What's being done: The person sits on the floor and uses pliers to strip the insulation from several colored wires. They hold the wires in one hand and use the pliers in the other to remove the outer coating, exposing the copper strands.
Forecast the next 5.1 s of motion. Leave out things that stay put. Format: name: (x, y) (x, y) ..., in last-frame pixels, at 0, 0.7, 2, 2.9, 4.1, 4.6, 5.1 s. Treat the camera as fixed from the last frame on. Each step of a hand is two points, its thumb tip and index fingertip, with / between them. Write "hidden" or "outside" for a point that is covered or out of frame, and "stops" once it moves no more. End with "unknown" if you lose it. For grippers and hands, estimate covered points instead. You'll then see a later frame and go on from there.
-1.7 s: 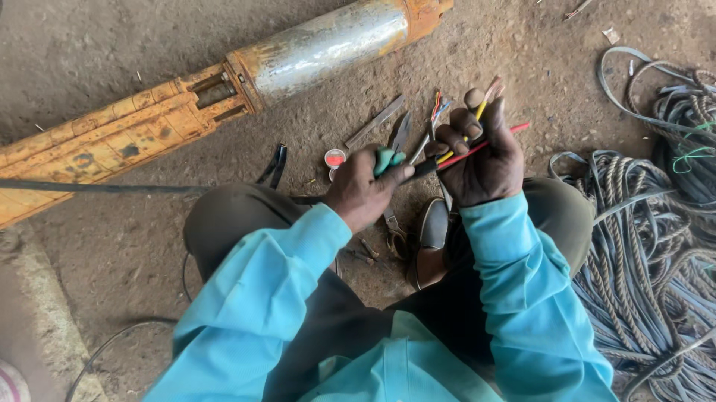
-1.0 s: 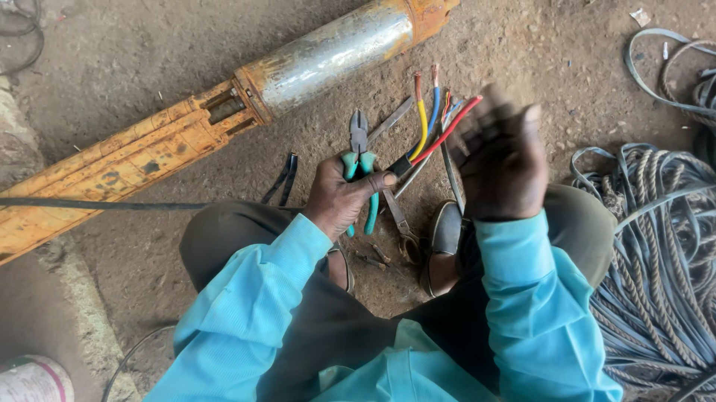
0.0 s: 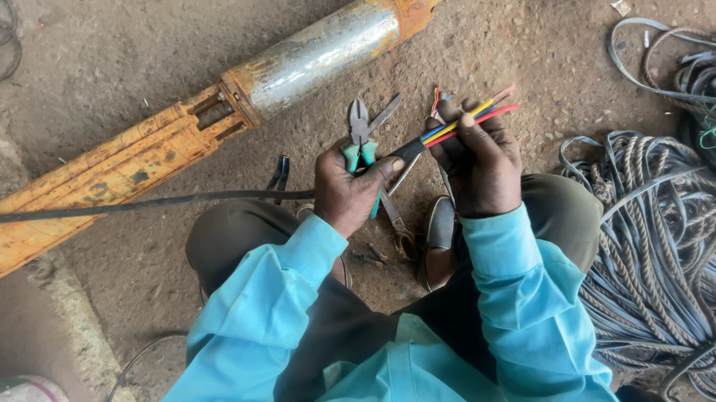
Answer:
teal-handled cutting pliers: (359, 150) (355, 150) (363, 156) (331, 134) (370, 174) stops
black cable with red, yellow and blue wires: (409, 150) (407, 148) (409, 157) (409, 187) (399, 195) stops
left hand: (397, 163)/(379, 165) (395, 161)/(378, 160) (399, 168)/(379, 171) (354, 148)/(363, 152) (380, 188)/(372, 165) (388, 198)/(383, 178) (384, 196)/(377, 168)
right hand: (471, 120)/(465, 104) (477, 110)/(466, 99) (471, 112)/(456, 102) (471, 128)/(451, 128) (410, 152)/(411, 157) (407, 150)/(414, 148) (406, 151)/(414, 154)

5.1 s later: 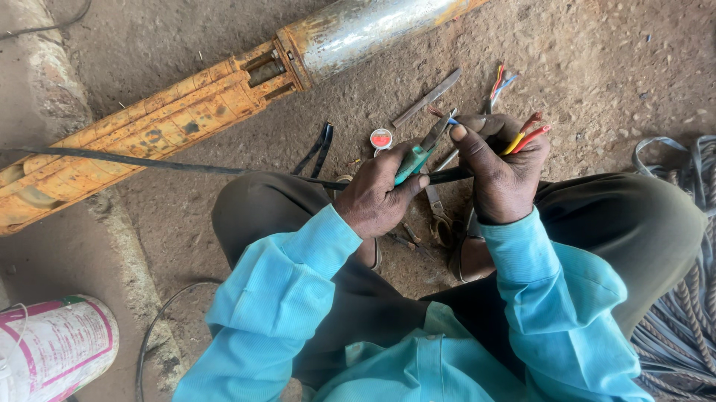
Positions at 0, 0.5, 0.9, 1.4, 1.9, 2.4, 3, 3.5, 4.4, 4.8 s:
teal-handled cutting pliers: (420, 155) (412, 157) (408, 156) (412, 132) (419, 133) (401, 173) (405, 131) (412, 132) (387, 173) (409, 130)
black cable with red, yellow and blue wires: (447, 175) (443, 176) (439, 180) (442, 187) (449, 190) (435, 169) (431, 199) (433, 200) (414, 173) (443, 184)
left hand: (428, 178)/(424, 148) (426, 170)/(416, 161) (427, 167)/(412, 166) (414, 137)/(414, 105) (419, 139)/(408, 119) (410, 202)/(392, 204) (394, 133)/(398, 106) (405, 138)/(406, 108) (393, 188)/(373, 187) (405, 142)/(395, 125)
right hand: (458, 131)/(467, 136) (453, 135)/(459, 136) (446, 135)/(452, 133) (469, 143)/(470, 142) (482, 141)/(482, 148) (450, 155)/(451, 142) (455, 153)/(456, 156) (468, 147)/(467, 151) (433, 159)/(438, 152) (464, 128)/(459, 134)

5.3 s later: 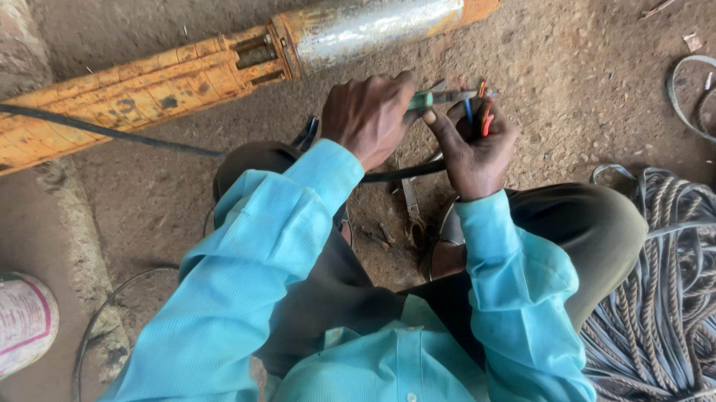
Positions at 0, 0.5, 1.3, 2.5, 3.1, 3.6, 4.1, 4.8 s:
teal-handled cutting pliers: (423, 99) (457, 81) (430, 72) (431, 121) (428, 124) (420, 123) (420, 131) (394, 139)
black cable with red, yellow and blue wires: (427, 169) (438, 156) (440, 163) (480, 120) (477, 120) (461, 119) (446, 131) (444, 154)
left hand: (414, 102)/(395, 100) (430, 85)/(427, 72) (447, 82)/(438, 84) (452, 138)/(431, 120) (450, 140)/(426, 122) (448, 142)/(420, 130) (446, 157)/(423, 149) (410, 153)/(404, 155)
right hand: (435, 111)/(449, 111) (455, 92)/(473, 112) (471, 104)/(477, 109) (578, 103)/(568, 91) (576, 97)/(561, 85) (546, 113)/(544, 98) (470, 105)/(469, 85) (462, 104)/(463, 105)

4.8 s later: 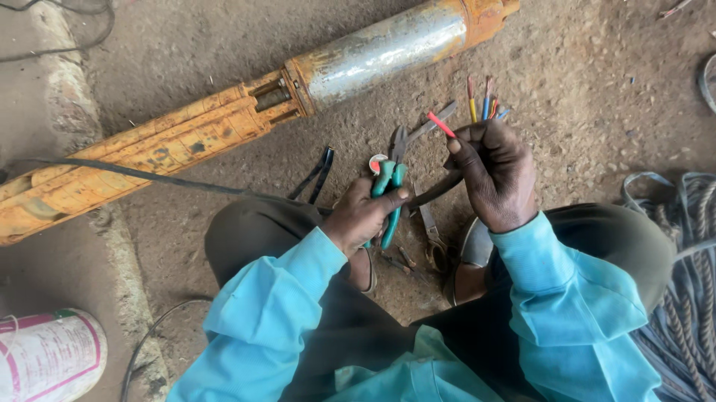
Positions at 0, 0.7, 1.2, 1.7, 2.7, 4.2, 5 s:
teal-handled cutting pliers: (392, 173) (406, 168) (407, 168) (404, 167) (427, 131) (391, 140) (367, 220)
black cable with red, yellow and blue wires: (439, 189) (435, 190) (433, 192) (430, 191) (442, 202) (419, 211) (361, 195)
left hand: (407, 187)/(403, 188) (417, 193)/(412, 166) (418, 191)/(412, 165) (407, 184)/(400, 174) (418, 127)/(428, 75) (368, 127)/(378, 100) (363, 257)/(357, 242)
right hand: (452, 140)/(454, 140) (445, 147)/(444, 135) (445, 148)/(444, 137) (444, 147)/(446, 142) (488, 164)/(473, 163) (440, 178)/(435, 181) (413, 205)/(402, 188)

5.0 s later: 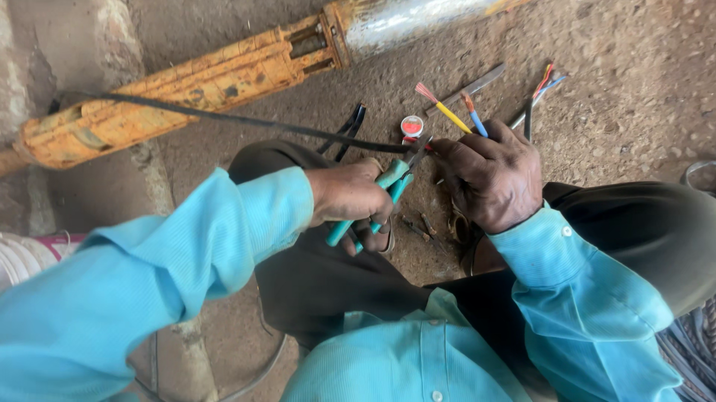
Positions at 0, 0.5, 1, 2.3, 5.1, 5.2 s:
teal-handled cutting pliers: (395, 178) (421, 109) (412, 141) (453, 70) hidden (460, 62)
black cable with red, yellow and blue wires: (392, 148) (439, 177) (452, 156) (452, 151) (511, 136) (526, 128)
left hand: (386, 215)/(382, 200) (411, 110)/(414, 72) (422, 161)/(408, 153) (462, 85)/(438, 73) unknown
right hand: (445, 165)/(436, 145) (471, 137)/(465, 140) (468, 125)/(461, 121) (474, 80)/(488, 91) (569, 64)/(574, 71) (631, 56)/(607, 91)

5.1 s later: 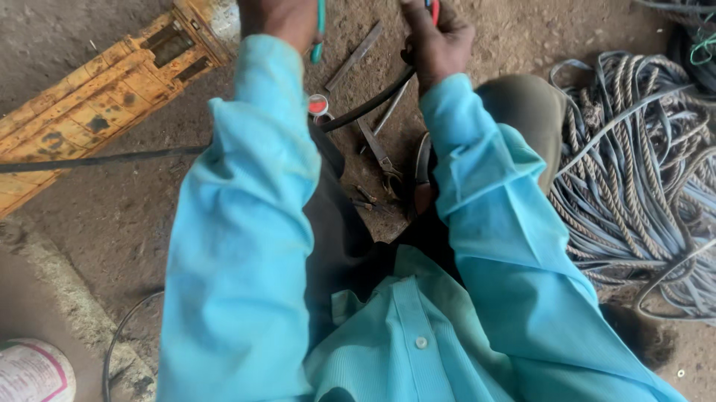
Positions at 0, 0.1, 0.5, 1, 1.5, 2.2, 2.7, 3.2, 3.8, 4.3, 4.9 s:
teal-handled cutting pliers: hidden (310, 19) (380, 182) (376, 188) (372, 194) stops
black cable with red, yellow and blue wires: (392, 89) (401, 78) (440, 31) (426, 14) (427, 13) outside outside outside outside outside outside
flat grey cable with colored wire ends: (441, 77) (441, 77) (441, 77) (441, 77) (441, 77) (441, 77) (441, 77) (441, 77) (441, 77) (441, 77) outside
right hand: (419, 3)/(426, 10) outside/(459, 23) outside outside outside outside outside outside outside (448, 46)/(460, 44) outside

